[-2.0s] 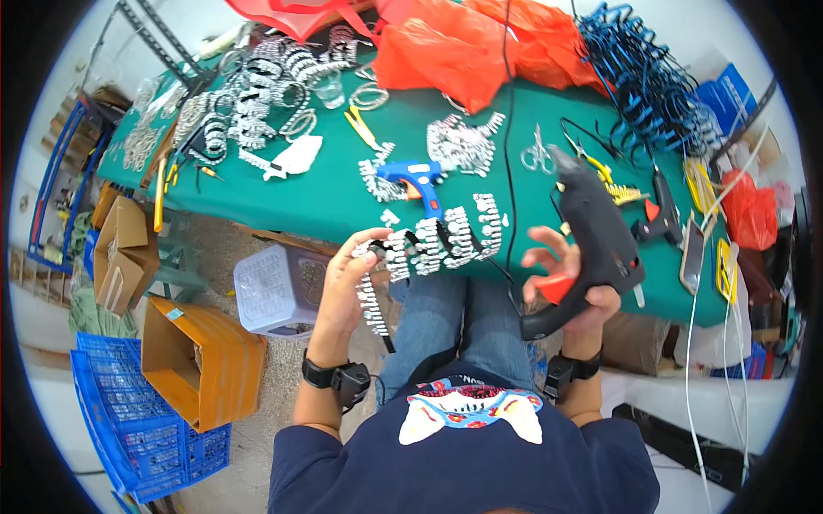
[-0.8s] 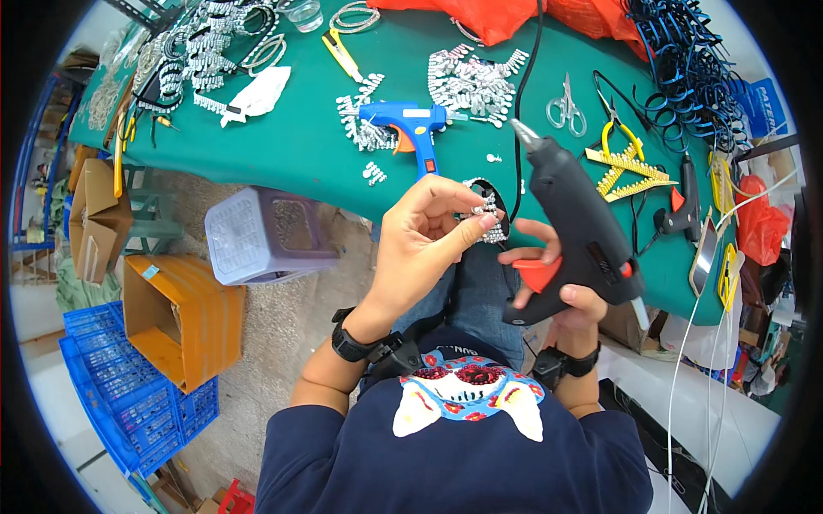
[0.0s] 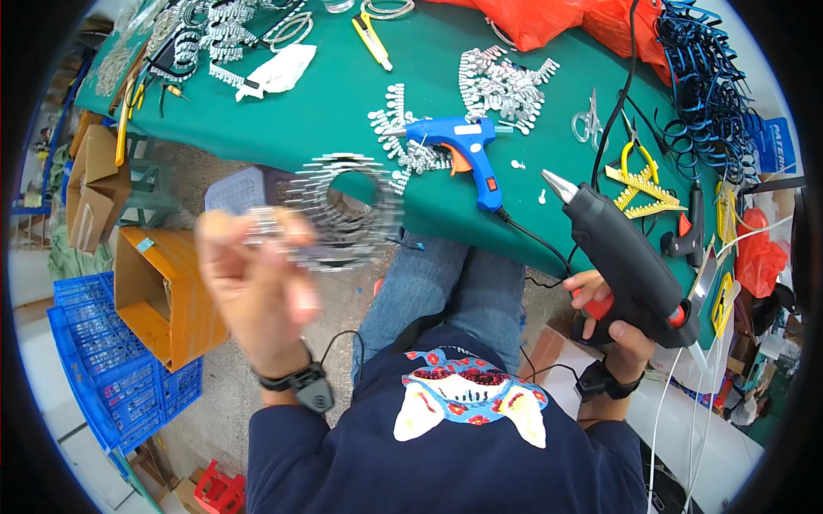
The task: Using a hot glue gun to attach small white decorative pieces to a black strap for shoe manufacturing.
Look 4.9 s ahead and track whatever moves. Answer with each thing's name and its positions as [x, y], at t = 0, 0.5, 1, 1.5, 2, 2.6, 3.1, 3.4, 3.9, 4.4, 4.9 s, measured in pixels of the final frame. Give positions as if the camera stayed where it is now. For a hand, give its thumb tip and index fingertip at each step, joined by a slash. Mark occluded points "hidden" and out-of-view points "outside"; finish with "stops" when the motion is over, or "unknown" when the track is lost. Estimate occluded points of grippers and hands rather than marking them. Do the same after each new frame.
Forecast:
large black hot glue gun: [622, 261] [462, 114] [619, 176] [581, 254] [590, 246] [598, 245] [605, 242] [607, 242] [609, 242] [609, 242] [594, 245]
black spiral strap with rhinestones: [337, 212] [228, 220] [382, 115] [413, 126] [410, 126] stops
small blue glue gun: [460, 140] [515, 133] [551, 130] [547, 140] stops
curved rhinestone trim strip: [401, 135] [386, 119] [506, 90] [502, 126] stops
left hand: [276, 249]/[243, 223] [184, 259]/[169, 240] [429, 192]/[430, 175] [479, 181]/[478, 171] [484, 189]/[487, 181] [491, 191]/[491, 183] [494, 188]/[495, 182] [494, 189]/[497, 181] unknown
right hand: [617, 332]/[595, 282] [453, 160]/[424, 118] [619, 256]/[580, 209] [568, 302]/[559, 254] [584, 298]/[565, 266] [591, 295]/[579, 257] [597, 292]/[588, 250] [601, 291]/[591, 249] [600, 291]/[592, 251] [598, 289]/[593, 249] [575, 288]/[578, 266]

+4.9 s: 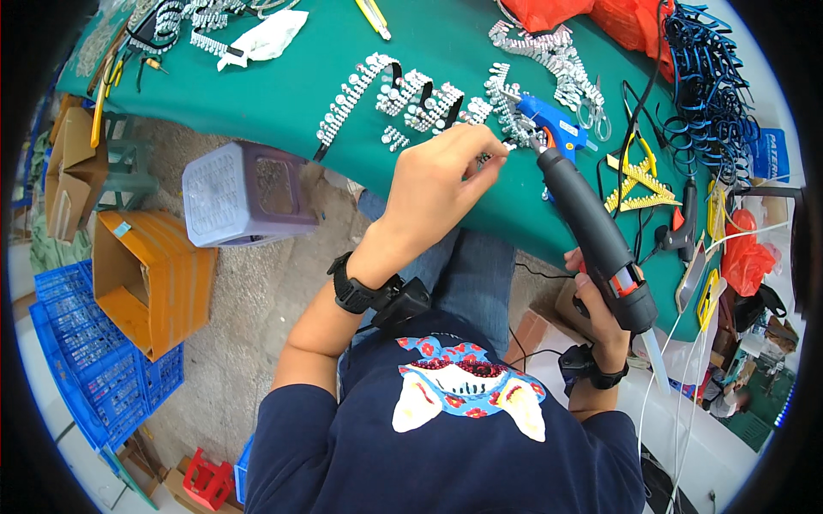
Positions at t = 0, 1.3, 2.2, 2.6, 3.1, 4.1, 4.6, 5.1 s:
large black hot glue gun: [597, 236] [608, 222] [613, 218] [612, 221] [645, 212] [647, 213] [656, 214] [648, 213]
black spiral strap with rhinestones: [409, 96] [421, 95] [449, 108] [414, 20] [480, 190] [496, 223] [473, 199] [464, 198]
left hand: [493, 164]/[497, 152] [483, 141]/[479, 140] [412, 131]/[452, 68] [412, 77]/outside [462, 223]/[454, 162] [473, 246]/[459, 194] [493, 248]/[454, 179] [473, 223]/[465, 176]
right hand: [576, 279]/[580, 256] [587, 263]/[575, 229] [591, 268]/[576, 232] [590, 264]/[575, 230] [638, 296]/[598, 257] [632, 293]/[596, 246] [643, 294]/[606, 250] [634, 289]/[598, 247]

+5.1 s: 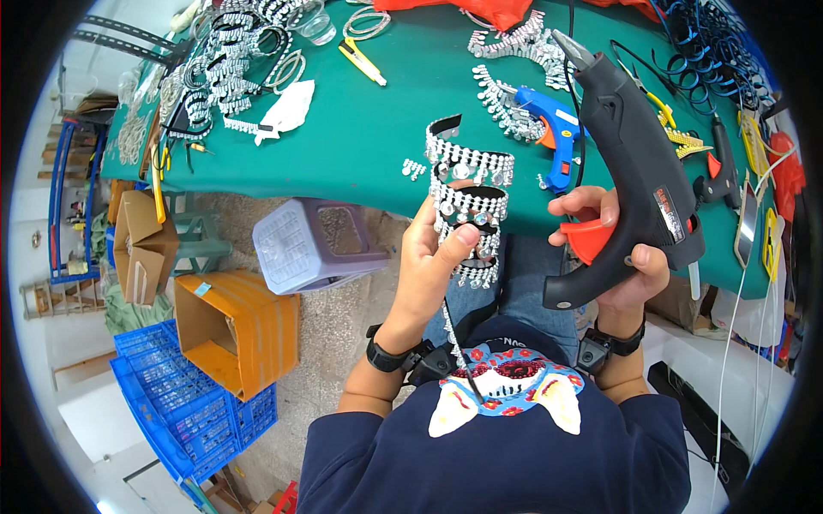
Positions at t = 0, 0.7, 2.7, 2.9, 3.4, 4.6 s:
large black hot glue gun: [639, 167] [640, 170] [585, 152] [580, 150] [615, 197] [597, 251]
black spiral strap with rhinestones: [468, 206] [462, 201] [495, 203] [495, 195] stops
left hand: [474, 225]/[470, 186] [466, 221]/[467, 182] [508, 227]/[477, 188] [497, 220]/[503, 197] [482, 199]/[480, 185] [484, 185]/[481, 185]
right hand: [645, 250]/[602, 217] [645, 248]/[603, 215] [596, 206]/[552, 182] [592, 204]/[549, 179] [619, 260]/[585, 228] [589, 297]/[579, 256]

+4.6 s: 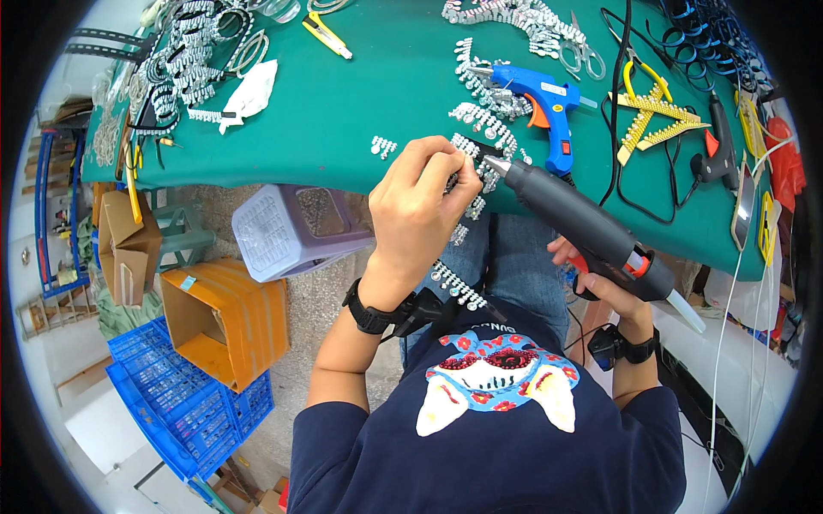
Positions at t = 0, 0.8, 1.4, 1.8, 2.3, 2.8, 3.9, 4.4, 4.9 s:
large black hot glue gun: [589, 231] [615, 198] [625, 179] [628, 177] [622, 191] [599, 223] [583, 116] [572, 111] [569, 113]
right hand: [581, 281]/[570, 237] [625, 249]/[600, 201] [641, 235]/[613, 207] [643, 231]/[617, 209] [633, 249]/[619, 220] [626, 267]/[624, 235] [583, 181]/[548, 144] [575, 182]/[541, 147] [567, 184]/[533, 149]

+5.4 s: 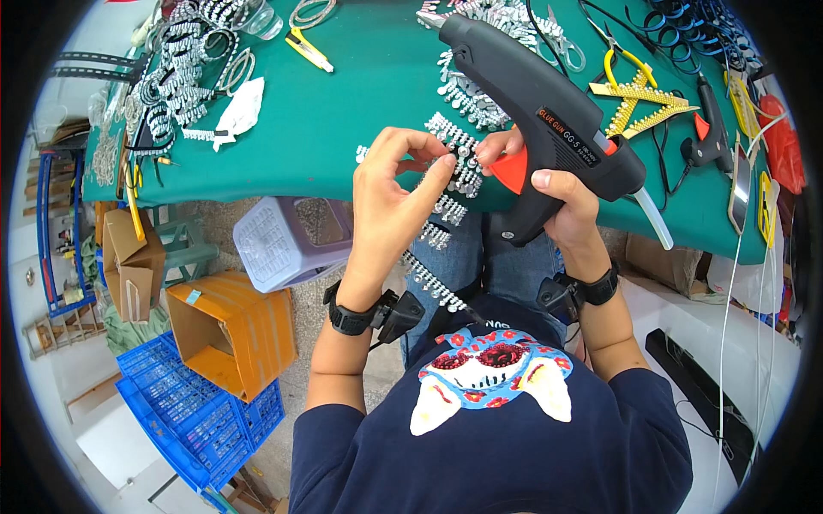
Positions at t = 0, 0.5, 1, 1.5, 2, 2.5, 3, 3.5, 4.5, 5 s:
large black hot glue gun: [541, 109] [546, 110] [524, 129] [521, 127] [583, 191] [579, 183] [581, 175] stops
black spiral strap with rhinestones: [458, 173] [450, 171] [423, 152] stops
left hand: [449, 160]/[438, 150] [459, 190]/[436, 170] [412, 178]/[414, 152] [424, 168]/[410, 155] [417, 165]/[406, 155] [421, 159]/[403, 143] [425, 162]/[413, 150] stops
right hand: [541, 179]/[506, 145] [545, 177]/[511, 141] [524, 197]/[492, 166] [520, 198]/[489, 163] [587, 255]/[560, 195] [587, 244]/[560, 194] [594, 232]/[566, 185] [593, 220]/[567, 179] [591, 228]/[569, 192] [589, 229]/[572, 205]

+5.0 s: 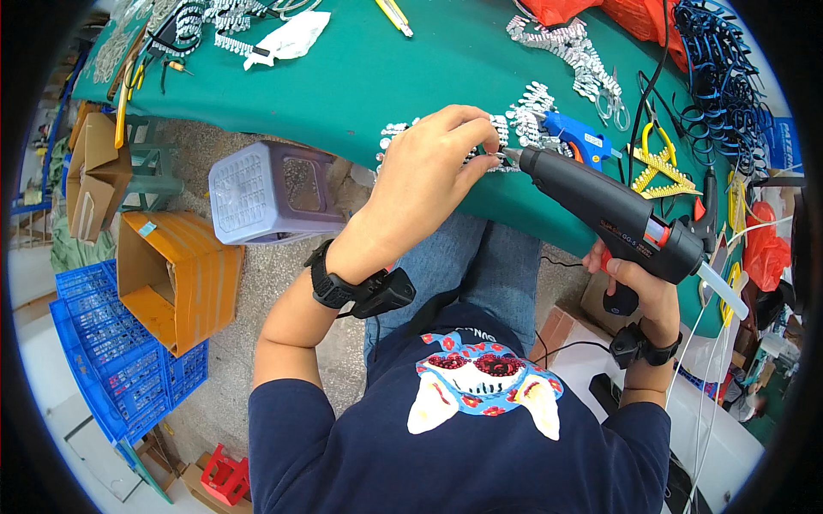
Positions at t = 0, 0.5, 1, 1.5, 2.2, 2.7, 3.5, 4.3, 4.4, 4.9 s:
large black hot glue gun: [613, 216] [613, 216] [606, 222] [592, 228] [619, 196] [583, 163] [572, 159] [652, 157] [662, 163] [585, 163]
black spiral strap with rhinestones: [490, 143] [490, 143] [490, 142] [488, 141] [487, 142] [483, 140] [458, 151] [469, 162] [462, 137] [469, 133]
left hand: [491, 161]/[486, 147] [493, 161]/[487, 147] [493, 161]/[486, 147] [491, 159]/[484, 142] [488, 154]/[479, 141] [485, 143]/[470, 118] [408, 122]/[402, 82] [450, 186]/[450, 152] [448, 178]/[456, 148] [455, 192]/[451, 143]
right hand: [610, 263]/[597, 240] [609, 263]/[598, 244] [598, 273]/[600, 251] [584, 272]/[588, 252] [600, 252]/[583, 214] [573, 221]/[551, 167] [558, 211]/[536, 167] [632, 233]/[603, 184] [643, 231]/[620, 185] [575, 221]/[551, 184]

